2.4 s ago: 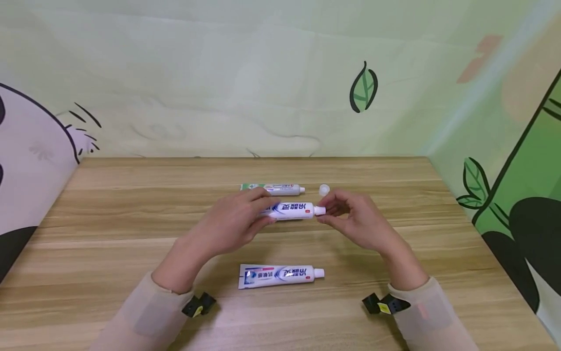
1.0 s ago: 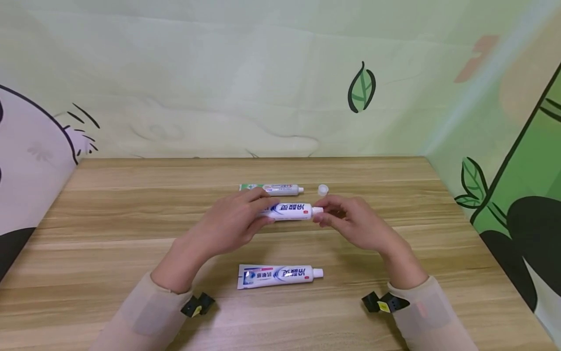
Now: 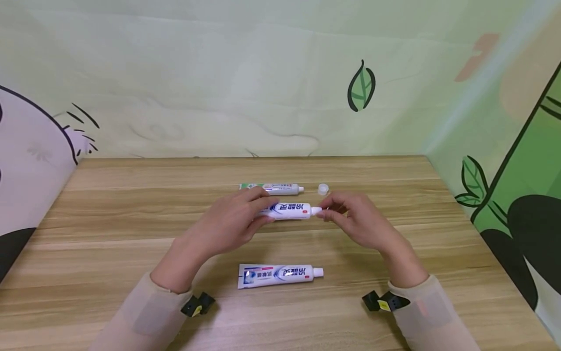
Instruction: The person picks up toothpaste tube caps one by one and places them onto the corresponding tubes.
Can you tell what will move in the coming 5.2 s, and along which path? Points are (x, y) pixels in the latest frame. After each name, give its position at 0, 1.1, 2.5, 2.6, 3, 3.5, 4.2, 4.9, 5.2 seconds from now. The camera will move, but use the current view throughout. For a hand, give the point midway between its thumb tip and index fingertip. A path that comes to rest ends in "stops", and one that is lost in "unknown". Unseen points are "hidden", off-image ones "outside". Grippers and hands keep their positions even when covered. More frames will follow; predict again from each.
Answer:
white and blue toothpaste tube: (280, 211) (280, 210) (279, 210) (279, 210) (280, 210) (280, 211) (281, 213) (279, 219) (279, 225)
small white toothpaste cap: (317, 211) (317, 211) (317, 210) (317, 210) (317, 209) (316, 211) (315, 212) (316, 217) (315, 223)
left hand: (274, 208) (274, 207) (274, 208) (274, 208) (275, 208) (276, 209) (276, 212) (274, 217) (274, 223)
right hand: (312, 212) (312, 213) (310, 211) (311, 212) (310, 213) (312, 213) (313, 214) (309, 218) (309, 224)

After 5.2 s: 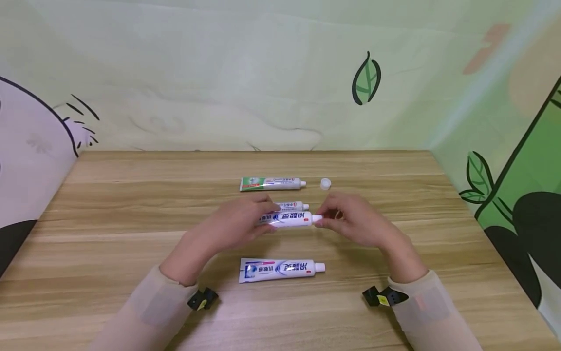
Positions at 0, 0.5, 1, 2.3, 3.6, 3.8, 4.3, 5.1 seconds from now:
white and blue toothpaste tube: (280, 219) (281, 226) (279, 235) stops
small white toothpaste cap: (317, 218) (317, 225) (314, 233) (313, 240) (315, 238) stops
left hand: (276, 218) (275, 225) (273, 233) (273, 239) (276, 237) (276, 237) (277, 232) (267, 206)
right hand: (311, 219) (312, 225) (309, 232) (309, 239) (311, 238) (312, 239) (313, 237) (324, 206)

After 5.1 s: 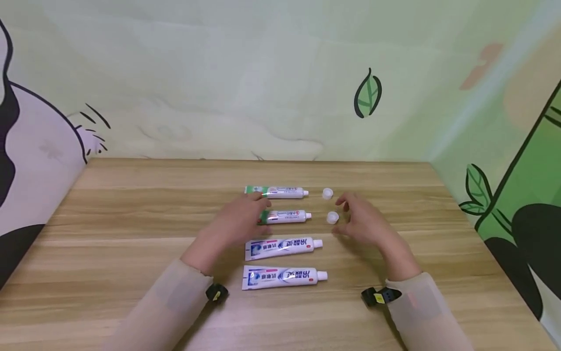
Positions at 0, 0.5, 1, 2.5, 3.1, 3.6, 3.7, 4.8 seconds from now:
white and green toothpaste tube: (276, 216) (276, 217) (277, 217) (281, 189) stops
wide white toothpaste cap: (332, 217) (332, 217) (331, 215) (333, 183) (331, 181) (325, 184) stops
left hand: (270, 214) (271, 215) (271, 214) (273, 189) stops
right hand: (326, 215) (320, 215) (319, 214) (324, 182) (323, 180) (318, 186) stops

